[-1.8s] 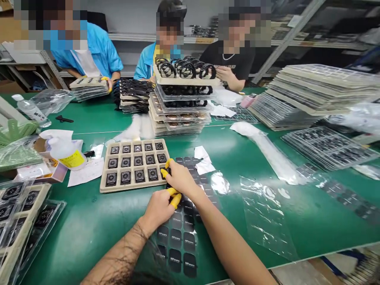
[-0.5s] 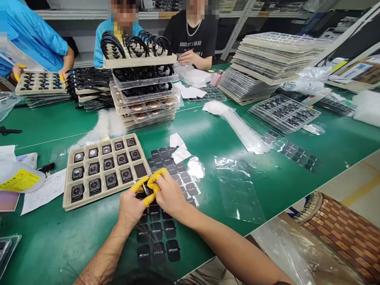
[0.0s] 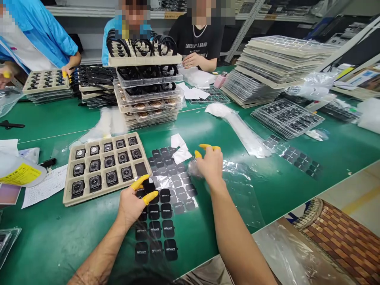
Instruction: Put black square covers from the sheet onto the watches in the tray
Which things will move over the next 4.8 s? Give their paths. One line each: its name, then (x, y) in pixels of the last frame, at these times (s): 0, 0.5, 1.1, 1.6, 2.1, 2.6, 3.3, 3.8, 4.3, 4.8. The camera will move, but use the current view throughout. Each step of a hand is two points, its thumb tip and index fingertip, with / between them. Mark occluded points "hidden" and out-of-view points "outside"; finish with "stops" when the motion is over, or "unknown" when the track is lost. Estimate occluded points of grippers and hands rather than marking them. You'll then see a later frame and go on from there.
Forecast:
black square watch body: (149, 187) (142, 192) (147, 186) (145, 185) (144, 189) (142, 184) (145, 189) stops
white cleaning wipe: (182, 155) (149, 194) (158, 171) (163, 167) (166, 165) stops
clear sheet of black square covers: (156, 218) (156, 218) (156, 218) (156, 218) (159, 213) (161, 212) (159, 221) stops
right hand: (196, 154)/(198, 149) (152, 187)/(150, 188) (158, 170)/(159, 172) (161, 168)/(161, 166) (153, 178)/(155, 169) (153, 177)/(154, 174) (152, 186)/(155, 181) (148, 186)/(154, 182) (148, 186)/(154, 182) (149, 186)/(153, 173)

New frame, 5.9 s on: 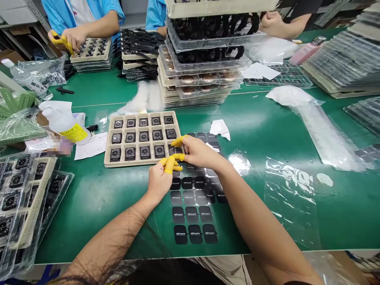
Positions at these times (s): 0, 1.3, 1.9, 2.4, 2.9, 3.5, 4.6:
black square watch body: (159, 151) (159, 151) (160, 149) (182, 165) (183, 171) (182, 166) (177, 170)
white cleaning wipe: (211, 148) (211, 148) (211, 148) (211, 148) (211, 148) (211, 148) (187, 164)
left hand: (173, 158)/(178, 164) (176, 161)/(181, 165) (175, 160)/(178, 169) (189, 174)/(179, 154) (188, 178)/(185, 162) (188, 176)/(184, 159) (188, 177)/(183, 159)
right hand: (177, 155)/(171, 148) (181, 141)/(177, 140) (160, 151)/(162, 146) (188, 163)/(186, 159) (191, 168)/(186, 169) (212, 161)/(208, 154) (187, 164)/(185, 163)

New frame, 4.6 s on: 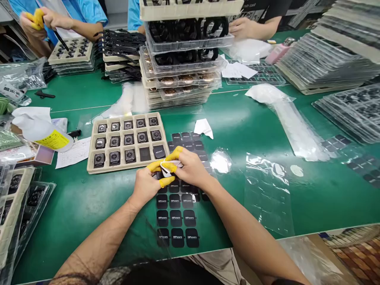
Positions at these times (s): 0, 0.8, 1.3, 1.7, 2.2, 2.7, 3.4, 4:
black square watch body: (161, 173) (165, 169) (165, 169) (171, 179) (173, 177) (174, 179) (165, 173) (165, 173)
white cleaning wipe: (170, 166) (185, 138) stops
clear sheet of black square covers: (176, 208) (179, 199) (180, 198) (182, 191) (184, 194) (183, 195) (173, 198) (173, 198)
left hand: (173, 179)/(168, 162) (171, 177)/(164, 161) (169, 176)/(163, 161) (177, 186)/(173, 170) (177, 187)/(173, 167) (179, 189)/(175, 170) (172, 180)/(168, 162) (172, 181)/(169, 163)
right hand: (170, 166)/(169, 166) (177, 167)/(165, 157) (173, 165)/(169, 162) (181, 161)/(177, 165) (178, 159)/(175, 160) (182, 161)/(178, 159) (174, 168)/(175, 165) (170, 170)/(173, 166)

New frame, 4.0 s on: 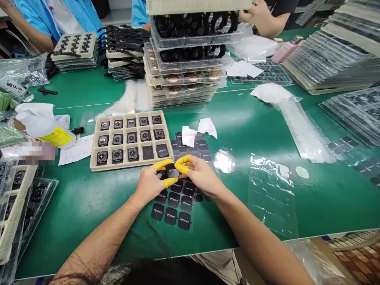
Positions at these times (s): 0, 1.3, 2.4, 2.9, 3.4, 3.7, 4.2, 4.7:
black square watch body: (168, 172) (170, 172) hidden (147, 152) stops
black square watch body: (133, 154) (133, 154) (128, 155) (167, 166) (167, 172) (168, 168) (168, 167) (164, 172)
white cleaning wipe: (189, 136) (189, 136) (189, 136) (189, 136) (189, 136) (189, 136) (185, 146) (168, 163)
black square cover with logo: (172, 170) (172, 172) hidden (147, 152) stops
left hand: (175, 180)/(172, 162) (178, 180)/(174, 161) (164, 179)/(171, 177) (175, 178)/(171, 165) (176, 179)/(171, 161) (176, 176)/(169, 159) (176, 178)/(170, 159) (175, 179)/(173, 162)
right hand: (173, 169)/(177, 165) (172, 167)/(172, 160) (122, 156)/(128, 153) (164, 159)/(165, 157) (171, 166)/(173, 167) (212, 150)/(217, 148) (183, 152)/(182, 152) (172, 167)/(169, 167)

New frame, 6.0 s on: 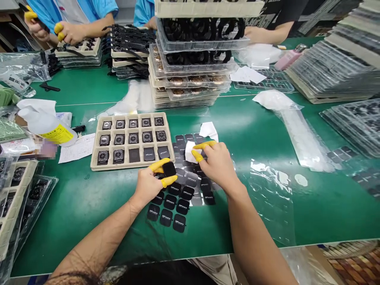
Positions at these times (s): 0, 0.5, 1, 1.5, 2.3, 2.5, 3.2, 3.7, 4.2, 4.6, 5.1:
black square watch body: (169, 169) (162, 163) (163, 169) (159, 162) (156, 159) (164, 166) (167, 173) (168, 173) (169, 170) (165, 158) (131, 156)
white cleaning wipe: (191, 152) (192, 149) (170, 166) (188, 152) stops
clear sheet of black square covers: (172, 196) (171, 189) (170, 196) (170, 185) (174, 182) (168, 205) stops
black square cover with logo: hidden hidden hidden hidden hidden (203, 164) (171, 172) (171, 172) (169, 169) (165, 157) (131, 156)
left hand: (175, 177)/(168, 160) (170, 171)/(160, 155) (173, 176)/(165, 158) (167, 169)/(157, 154) (166, 165)/(154, 150) (171, 172)/(163, 156) (172, 181)/(171, 162) (171, 181)/(171, 162) (171, 175)/(173, 165) (160, 163)/(166, 170) (165, 178)/(169, 173)
right hand: (193, 155)/(193, 153) (187, 154)/(187, 144) (176, 162)/(176, 164) (188, 162)/(187, 147) (197, 155)/(199, 156) (204, 159)/(205, 155) (170, 170)/(175, 166) (171, 170)/(174, 165) (171, 167)/(170, 164) (161, 153)/(164, 148) (124, 152)/(126, 151)

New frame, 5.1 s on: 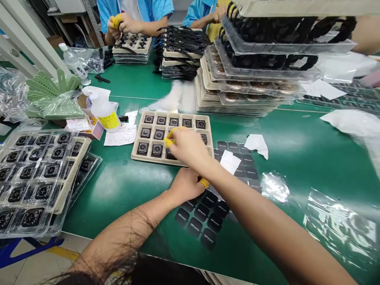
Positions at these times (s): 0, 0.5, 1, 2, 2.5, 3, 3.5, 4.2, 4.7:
black square watch body: (157, 150) (158, 149) (211, 173) (206, 176) (208, 175) (202, 177) (207, 174) (206, 172) (206, 171)
white cleaning wipe: (230, 162) (230, 162) (230, 162) (230, 162) (235, 160) (236, 160) (237, 159) (244, 161) (244, 161)
clear sheet of black square covers: (202, 213) (202, 213) (202, 213) (202, 213) (202, 213) (202, 213) (202, 213) (228, 205) (226, 203)
left hand: (203, 181)/(209, 177) (203, 175)/(208, 173) (220, 187)/(209, 159) (215, 188)/(211, 167) (217, 187)/(213, 166) (216, 188)/(212, 168) (217, 186)/(211, 166) (216, 186)/(210, 163) (217, 185)/(209, 161)
right hand: (167, 145)/(167, 145) (167, 148)/(164, 143) (217, 172)/(216, 167) (266, 168)/(263, 165) (233, 165)/(230, 166) unknown

